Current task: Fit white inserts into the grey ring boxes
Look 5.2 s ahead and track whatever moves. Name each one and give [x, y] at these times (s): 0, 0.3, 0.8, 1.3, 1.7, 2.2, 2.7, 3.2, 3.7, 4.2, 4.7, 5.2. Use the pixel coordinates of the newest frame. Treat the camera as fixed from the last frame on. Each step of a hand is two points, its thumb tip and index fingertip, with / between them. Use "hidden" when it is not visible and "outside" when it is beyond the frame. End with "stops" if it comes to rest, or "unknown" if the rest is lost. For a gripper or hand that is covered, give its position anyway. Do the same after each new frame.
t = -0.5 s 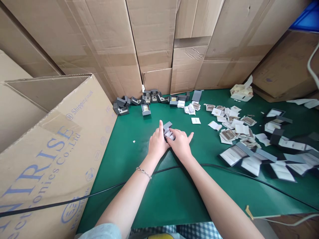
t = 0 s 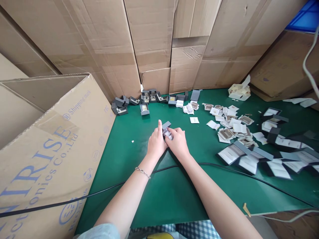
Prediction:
grey ring box with white insert: [167, 131] [167, 131] [167, 130] [167, 130] [167, 129] [167, 130] [167, 131] [168, 132] [172, 136] [173, 136] [175, 136] [173, 137]
left hand: [165, 137]/[158, 119] [166, 138]/[158, 120] [164, 137]/[157, 120] [166, 137]/[156, 120] [167, 139]/[160, 119] [167, 140]/[160, 119] [171, 141]/[160, 119] [171, 140]/[158, 120] [174, 144]/[159, 121] [173, 144]/[161, 122] [174, 145]/[164, 122] [179, 142]/[176, 136]
right hand: [168, 136]/[167, 129] [167, 136]/[166, 130] [168, 135]/[167, 132] [167, 134]/[166, 134] [167, 135]/[166, 134] [167, 136]/[168, 138] [171, 137]/[170, 141] [171, 138]/[170, 132] [174, 130]/[174, 132] [175, 127]/[173, 123] [176, 129]/[174, 126] [177, 134]/[172, 128]

